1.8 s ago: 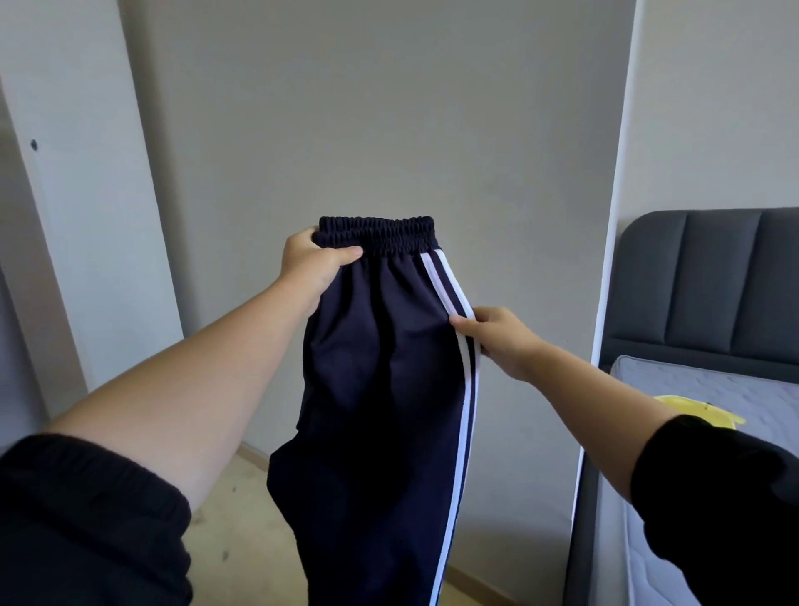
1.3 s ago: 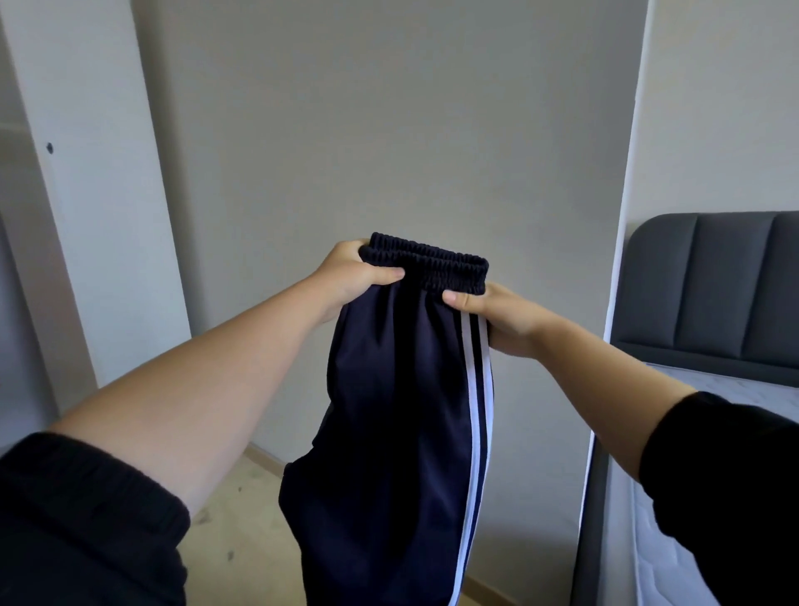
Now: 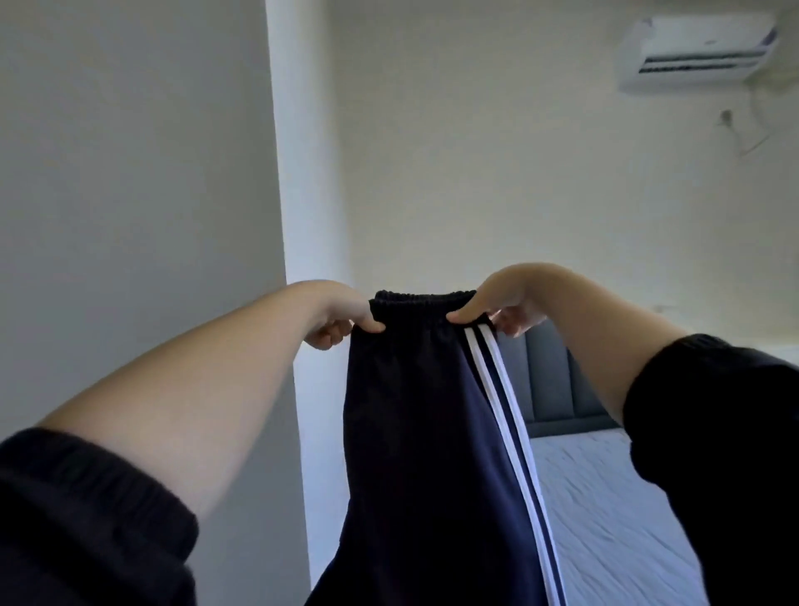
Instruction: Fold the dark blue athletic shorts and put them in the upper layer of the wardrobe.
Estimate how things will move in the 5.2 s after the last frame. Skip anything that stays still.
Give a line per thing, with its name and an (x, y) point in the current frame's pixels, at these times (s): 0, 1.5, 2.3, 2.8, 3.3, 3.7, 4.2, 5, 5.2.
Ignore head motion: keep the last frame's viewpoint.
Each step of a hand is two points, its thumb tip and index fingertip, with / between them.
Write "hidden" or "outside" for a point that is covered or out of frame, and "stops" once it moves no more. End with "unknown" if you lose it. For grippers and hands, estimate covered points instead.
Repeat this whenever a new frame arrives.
navy athletic pants with white stripes: (431, 462) outside outside outside outside outside outside outside outside
left hand: (371, 338)/(352, 327) outside outside outside outside outside outside outside outside
right hand: (453, 327)/(476, 321) outside outside outside outside outside outside outside outside

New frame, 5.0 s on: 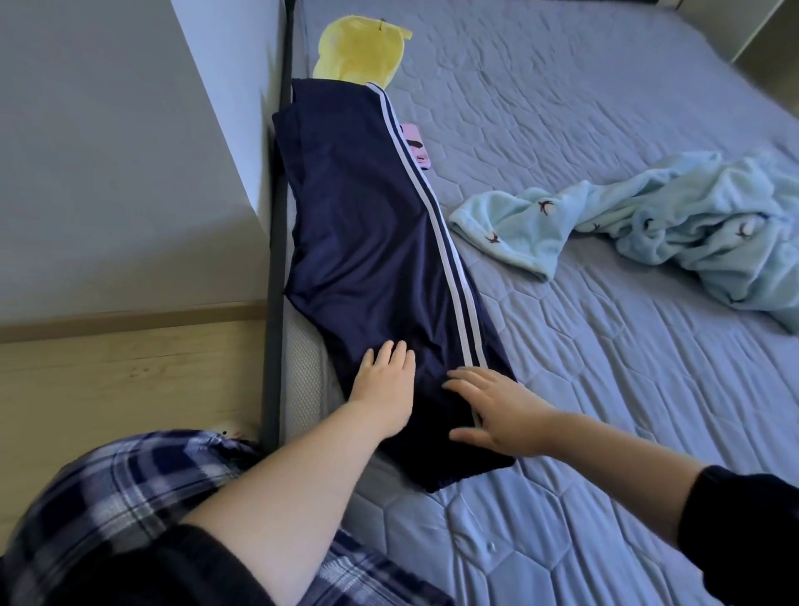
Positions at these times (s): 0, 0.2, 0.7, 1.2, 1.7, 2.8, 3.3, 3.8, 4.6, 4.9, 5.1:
navy athletic pants with white stripes: (381, 275) (385, 277) (382, 267) (388, 256) (387, 257) (413, 312) (388, 267) (383, 272) (381, 271) (382, 266) (389, 261)
left hand: (404, 386)/(408, 346) (435, 395)/(417, 349) (436, 424)/(448, 361) (433, 368)/(409, 304) (435, 380)/(434, 324) (434, 390)/(442, 383) (381, 296)/(371, 247) (386, 340)/(383, 300) (411, 351)/(396, 328) (376, 395)/(388, 348) (390, 382)/(400, 384)
right hand: (446, 433)/(441, 378) (493, 504)/(463, 428) (492, 382)/(489, 360) (488, 332)/(513, 327) (488, 369)/(495, 358) (511, 379)/(500, 368) (448, 271)/(455, 240) (425, 314)/(429, 271) (432, 402)/(421, 334) (460, 356)/(429, 335) (479, 345)/(451, 344)

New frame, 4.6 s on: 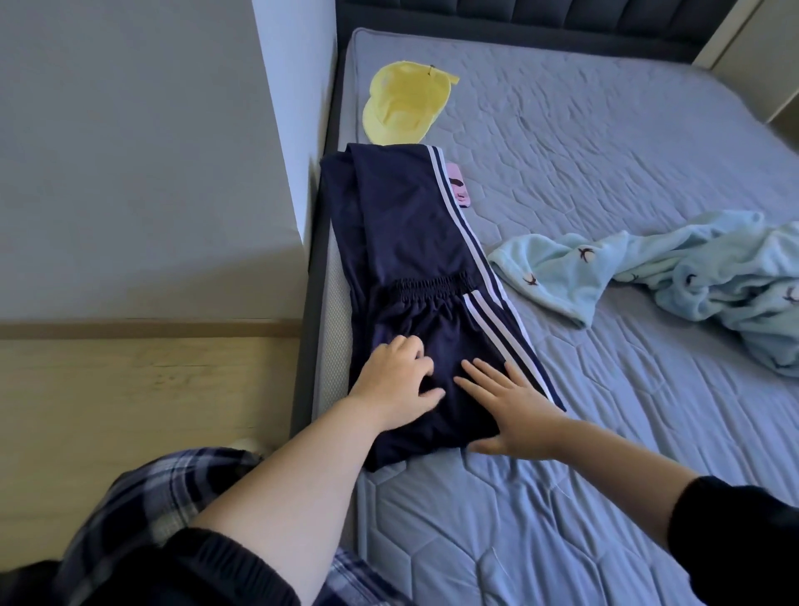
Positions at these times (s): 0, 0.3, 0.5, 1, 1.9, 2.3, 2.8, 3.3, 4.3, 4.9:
navy athletic pants with white stripes: (422, 306) (422, 301) (431, 297) (483, 366) (469, 328) (458, 311) (455, 338) (448, 333) (472, 359) (489, 364)
left hand: (448, 390)/(432, 364) (408, 431)/(422, 384) (426, 421)/(434, 424) (544, 491)/(535, 493) (380, 325)/(379, 337) (361, 294)/(372, 287) (393, 275)/(394, 279) (370, 266)/(368, 266) (489, 362)/(467, 325) (511, 372)/(501, 342)
right hand: (466, 445)/(455, 372) (495, 399)/(463, 374) (516, 389)/(485, 386) (614, 451)/(569, 454) (418, 319)/(413, 309) (408, 303)/(405, 300) (486, 273)/(490, 283) (468, 274)/(472, 281) (539, 350)/(553, 342) (595, 365)/(612, 354)

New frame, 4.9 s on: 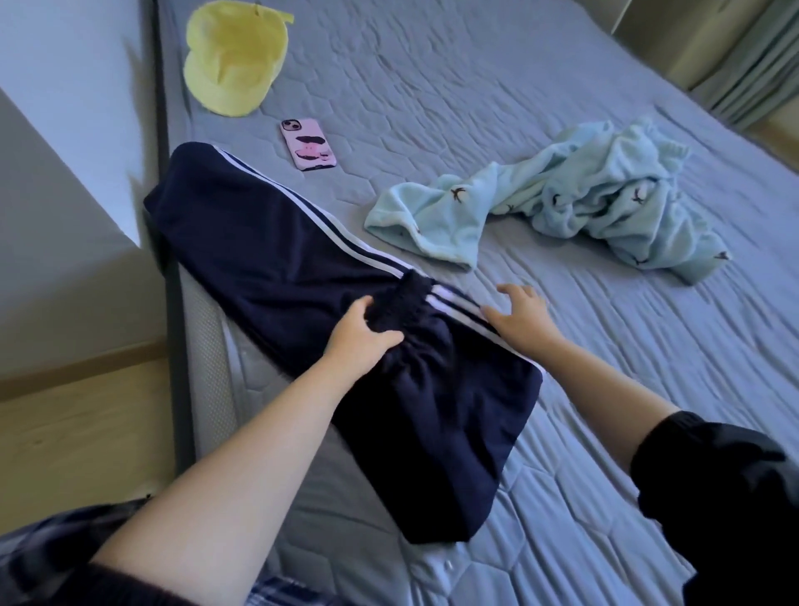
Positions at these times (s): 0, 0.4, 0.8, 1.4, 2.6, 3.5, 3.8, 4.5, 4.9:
navy athletic pants with white stripes: (381, 331) (371, 330) (386, 327) (434, 341) (395, 346) (401, 347) (450, 345) (356, 340) (356, 338)
left hand: (399, 336)/(386, 307) (397, 372)/(402, 327) (412, 372)/(415, 329) (442, 382)/(457, 384) (345, 414)/(361, 405) (374, 366)/(374, 346) (439, 380)/(465, 405) (320, 313)/(300, 307) (306, 335)/(317, 336)
right hand: (481, 305)/(497, 290) (504, 354)/(530, 379) (504, 363)/(507, 358) (495, 285)/(500, 279) (439, 288)/(462, 287) (475, 351)/(463, 354) (500, 285)/(492, 288) (417, 301)/(441, 296) (413, 320)/(399, 332)

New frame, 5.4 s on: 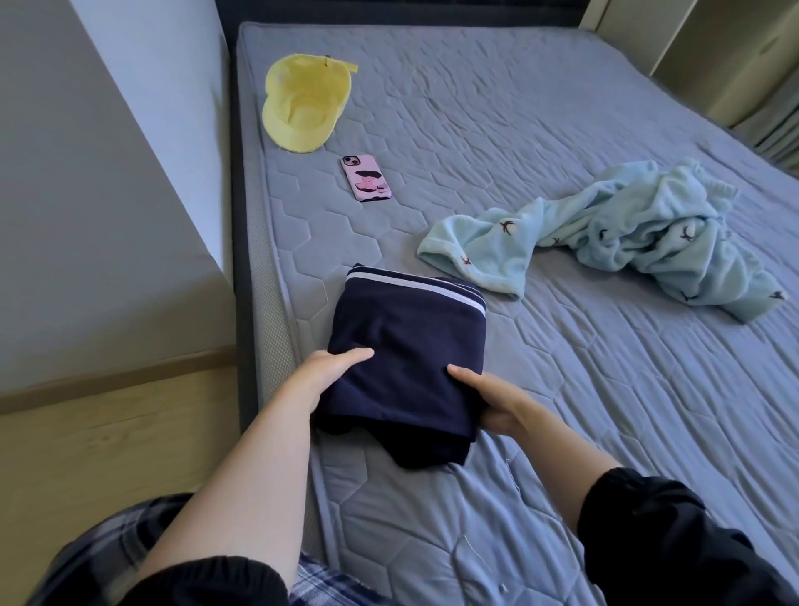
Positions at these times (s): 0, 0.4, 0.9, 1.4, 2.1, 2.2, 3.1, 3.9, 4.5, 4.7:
navy athletic pants with white stripes: (406, 362) (412, 356) (127, 342) outside hidden hidden hidden hidden hidden hidden
left hand: (374, 348)/(357, 357) (372, 349)/(379, 356) (52, 338)/(50, 370) outside unknown
right hand: (442, 370)/(432, 373) (455, 377)/(446, 371) (213, 309)/(201, 323) outside unknown

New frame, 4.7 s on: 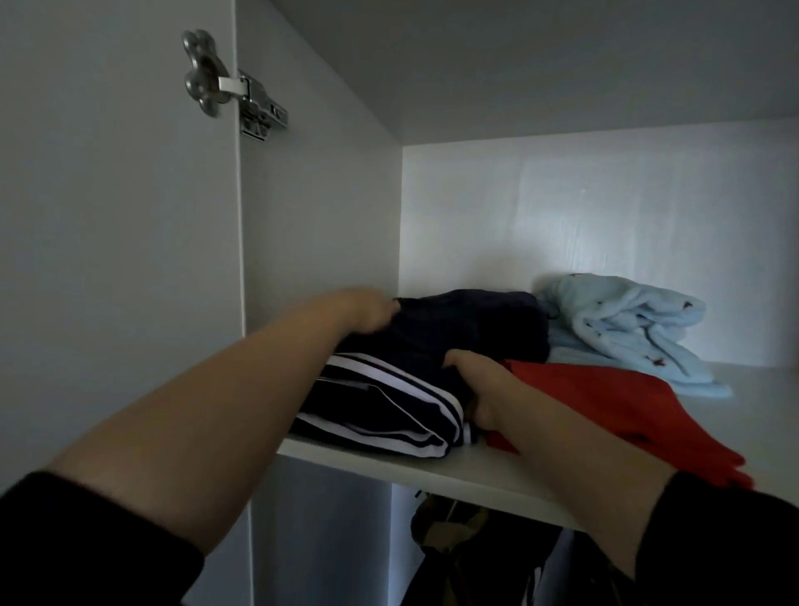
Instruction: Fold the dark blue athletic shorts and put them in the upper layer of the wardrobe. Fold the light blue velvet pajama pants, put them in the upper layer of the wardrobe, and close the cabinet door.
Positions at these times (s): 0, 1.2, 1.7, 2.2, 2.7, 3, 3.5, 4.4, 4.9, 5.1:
navy athletic pants with white stripes: (399, 372) (371, 361) hidden hidden hidden hidden hidden hidden hidden hidden
left hand: (393, 307)/(376, 306) (486, 306)/(470, 276) unknown
right hand: (437, 375)/(426, 375) (543, 309)/(560, 284) unknown

